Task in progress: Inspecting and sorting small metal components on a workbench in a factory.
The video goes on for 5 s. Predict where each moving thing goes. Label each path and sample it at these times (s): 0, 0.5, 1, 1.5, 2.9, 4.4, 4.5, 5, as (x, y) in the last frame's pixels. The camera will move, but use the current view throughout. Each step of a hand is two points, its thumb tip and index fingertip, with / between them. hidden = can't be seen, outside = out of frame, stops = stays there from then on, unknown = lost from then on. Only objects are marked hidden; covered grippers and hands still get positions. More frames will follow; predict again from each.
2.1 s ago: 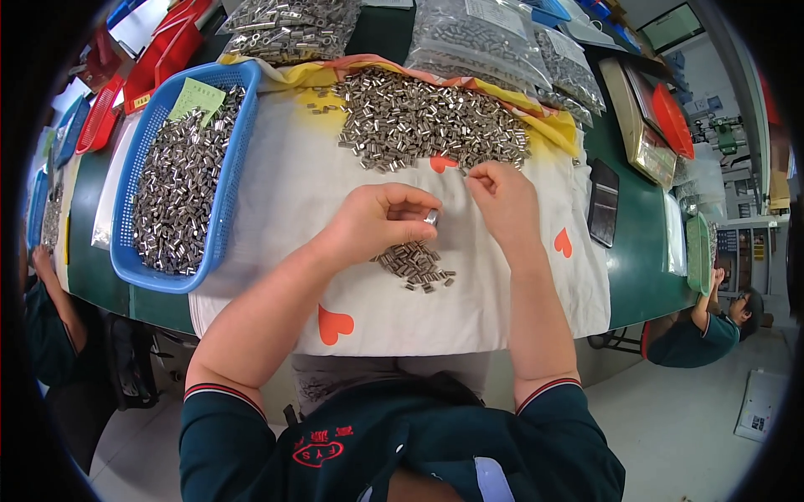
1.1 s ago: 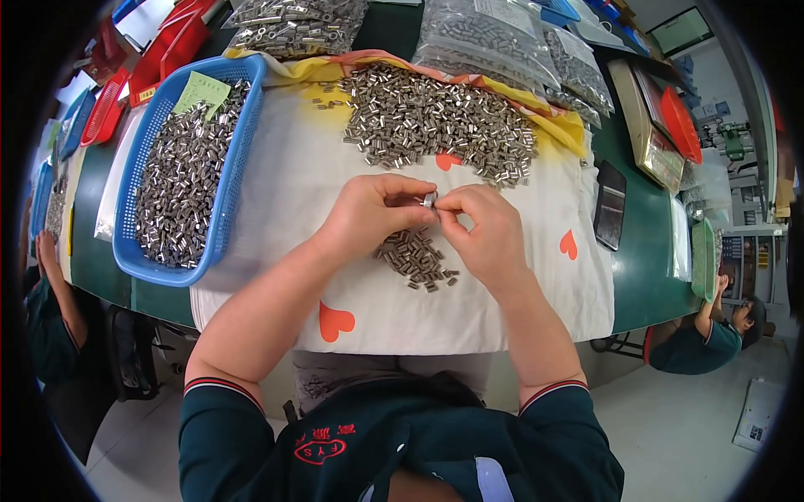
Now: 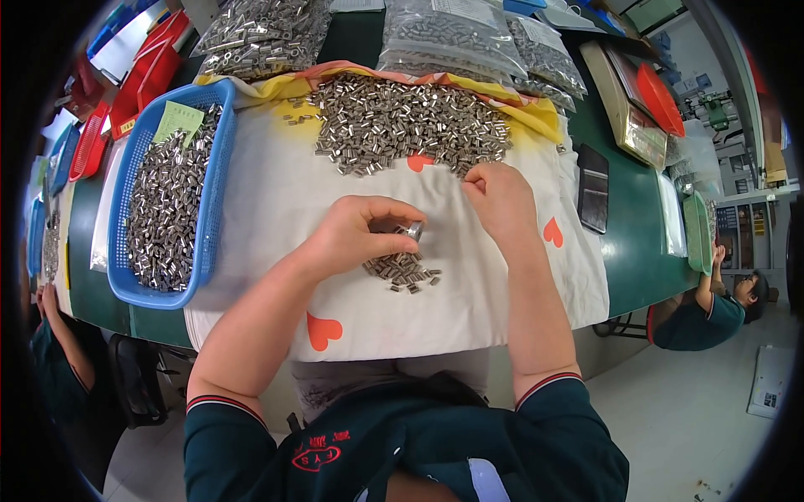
round steel ring gauge: (415, 231) (408, 208) (409, 214) (412, 220) (410, 215) (418, 231) (416, 229) (414, 220)
small metal sleeve: (462, 179) (414, 211) (415, 216) hidden hidden hidden hidden hidden
left hand: (413, 246)/(419, 221) (403, 221)/(407, 195) (409, 229)/(412, 204) (411, 233)/(417, 209) (406, 226)/(412, 202) (416, 247)/(420, 221) (415, 245)/(420, 219) (411, 235)/(417, 211)
right hand: (471, 185)/(474, 183) (424, 218)/(423, 213) (427, 220)/(429, 208) (463, 185)/(465, 180) (464, 188)/(464, 186) (458, 189)/(460, 185) (460, 188)/(461, 185) (469, 183)/(464, 180)

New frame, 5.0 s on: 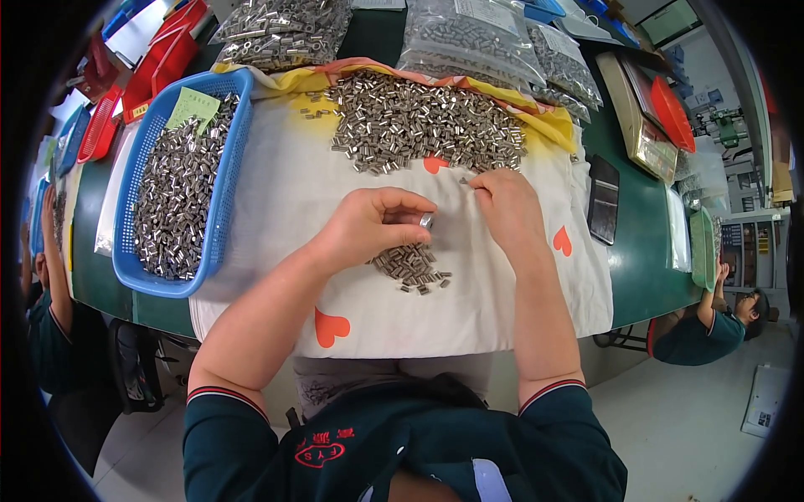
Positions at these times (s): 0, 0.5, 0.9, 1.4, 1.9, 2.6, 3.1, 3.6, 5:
round steel ring gauge: (427, 221) (424, 207) (422, 205) (430, 231) (421, 202) (429, 222) (445, 214) (440, 200) (420, 204)
small metal sleeve: (465, 181) (430, 209) (426, 210) hidden hidden hidden hidden hidden hidden
small metal sleeve: hidden hidden hidden (455, 171) (427, 207) hidden hidden hidden hidden
small metal sleeve: hidden hidden hidden hidden hidden (478, 174) (479, 188) (450, 202) hidden
left hand: (423, 235)/(430, 212) (419, 221)/(425, 197) (421, 221)/(423, 197) (423, 247)/(432, 221) (415, 212)/(420, 191) (426, 236)/(433, 214) (437, 228)/(442, 204) (436, 217)/(440, 192) (413, 216)/(420, 191)
right hand: (482, 187)/(478, 184) (442, 216)/(437, 208) (438, 216)/(442, 205) (466, 178)/(469, 170) (436, 212)/(437, 204) (485, 182)/(486, 175) (485, 192)/(482, 185) (454, 206)/(455, 199) (448, 205)/(447, 201)

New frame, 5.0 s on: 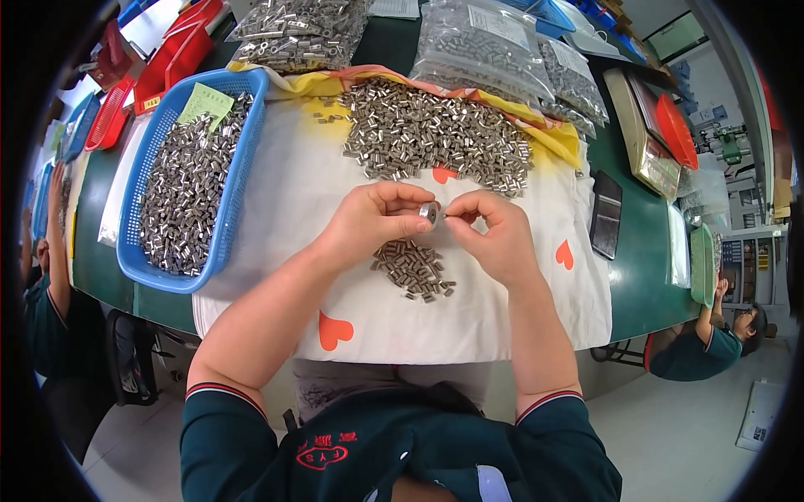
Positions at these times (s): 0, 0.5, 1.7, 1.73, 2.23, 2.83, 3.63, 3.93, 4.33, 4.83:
round steel ring gauge: (430, 213) (430, 213) (434, 218) (433, 217) (432, 212) (443, 250) (433, 217) (431, 214) (437, 228) (437, 230)
small metal sleeve: hidden hidden (456, 209) (449, 214) (437, 220) hidden hidden hidden hidden hidden
left hand: (423, 224)/(430, 200) (427, 226)/(430, 206) (428, 231)/(435, 208) (426, 229)/(434, 205) (429, 226)/(434, 204) (436, 261)/(443, 239) (427, 229)/(433, 205) (428, 227)/(431, 206) (434, 241)/(440, 218) (436, 246)/(441, 223)
right hand: (457, 216)/(457, 211) (444, 226)/(449, 220) (468, 211)/(467, 202) (461, 218)/(459, 207) (449, 225)/(448, 216) (493, 198)/(495, 189) (451, 228)/(448, 219) (448, 227)/(450, 218) (452, 238)/(454, 228) (450, 233)/(453, 225)

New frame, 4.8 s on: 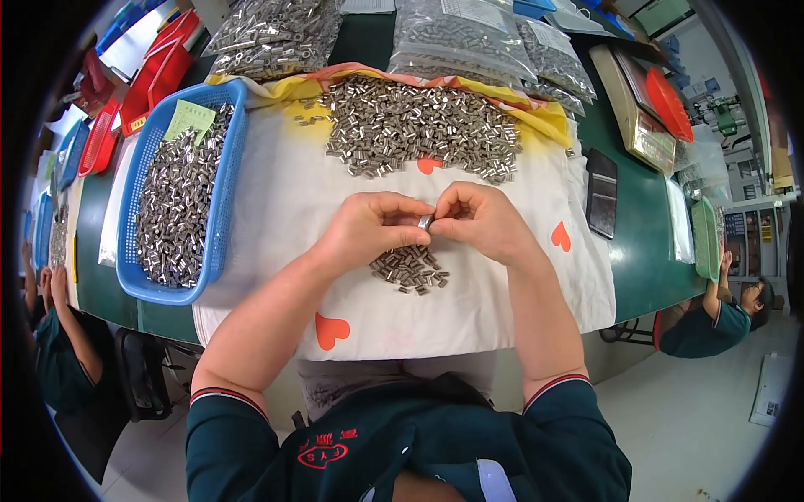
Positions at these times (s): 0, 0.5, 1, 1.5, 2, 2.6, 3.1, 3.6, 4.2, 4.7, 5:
round steel ring gauge: (426, 222) (426, 229) (423, 222) (422, 212) (424, 220) (420, 209) (418, 205) (435, 227) (430, 221) (423, 210) (421, 208)
small metal sleeve: hidden (477, 169) (475, 183) (428, 214) hidden hidden hidden hidden hidden hidden hidden
small metal sleeve: hidden hidden hidden hidden hidden (454, 181) (423, 210) hidden hidden hidden hidden
small metal sleeve: hidden hidden hidden hidden hidden hidden hidden hidden (453, 180) (430, 211) (427, 211)
left hand: (425, 238)/(429, 214) (424, 240)/(430, 219) (421, 233)/(428, 212) (417, 222)/(423, 199) (423, 235)/(428, 213) (418, 221)/(423, 195) (418, 219)/(420, 198) (431, 241)/(435, 216) (427, 235)/(432, 211) (421, 221)/(425, 198) (421, 221)/(425, 200)
right hand: (439, 224)/(441, 215) (485, 178)/(489, 173) (481, 188)/(481, 187) (438, 219)/(436, 212) (447, 213)/(448, 203) (463, 188)/(463, 184) (436, 216)/(434, 207) (444, 210)/(442, 198) (460, 186)/(457, 178) (436, 217)/(437, 202) (435, 217)/(438, 205)

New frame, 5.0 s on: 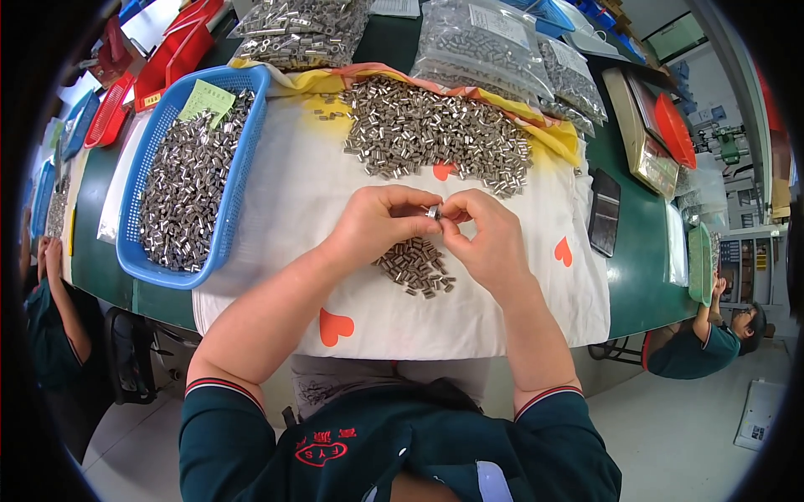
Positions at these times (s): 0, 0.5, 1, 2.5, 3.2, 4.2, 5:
small metal sleeve: hidden hidden hidden (454, 175) (440, 214) hidden hidden
small metal sleeve: hidden hidden hidden hidden hidden (457, 180) (437, 216)
right hand: (447, 223)/(451, 211) (448, 226)/(450, 212) (458, 182)/(460, 175) (463, 182)/(466, 177) (449, 220)/(448, 212) (467, 187)/(466, 178) (446, 221)/(450, 217)

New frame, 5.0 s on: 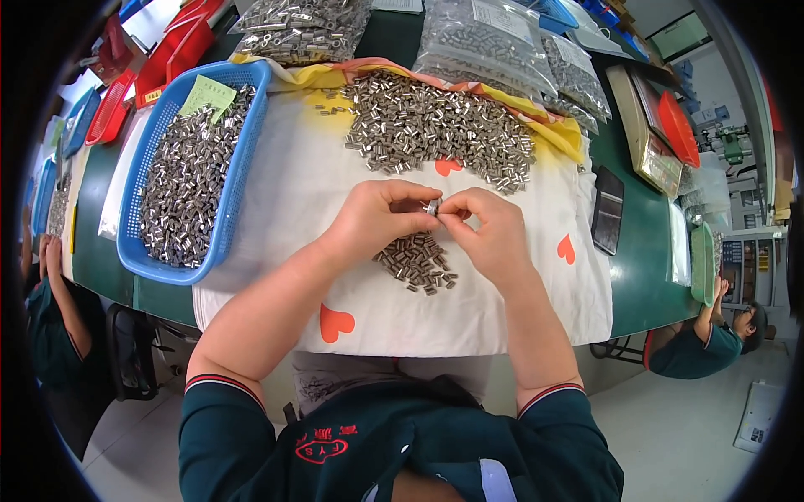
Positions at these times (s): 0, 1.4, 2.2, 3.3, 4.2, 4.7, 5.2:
round steel ring gauge: (433, 207) (429, 197) (428, 198) (429, 206) (431, 205) (430, 203) (440, 227)
left hand: (433, 223)/(437, 199) (421, 211)/(430, 186) (424, 209)/(427, 187) (425, 220)/(428, 195) (427, 219)/(432, 192) (431, 219)/(432, 194) (438, 244)/(444, 215)
right hand: (447, 217)/(452, 212) (446, 210)/(450, 203) (448, 210)/(451, 206) (463, 199)/(457, 190) (451, 210)/(449, 201) (447, 216)/(447, 206) (460, 166)/(463, 162)

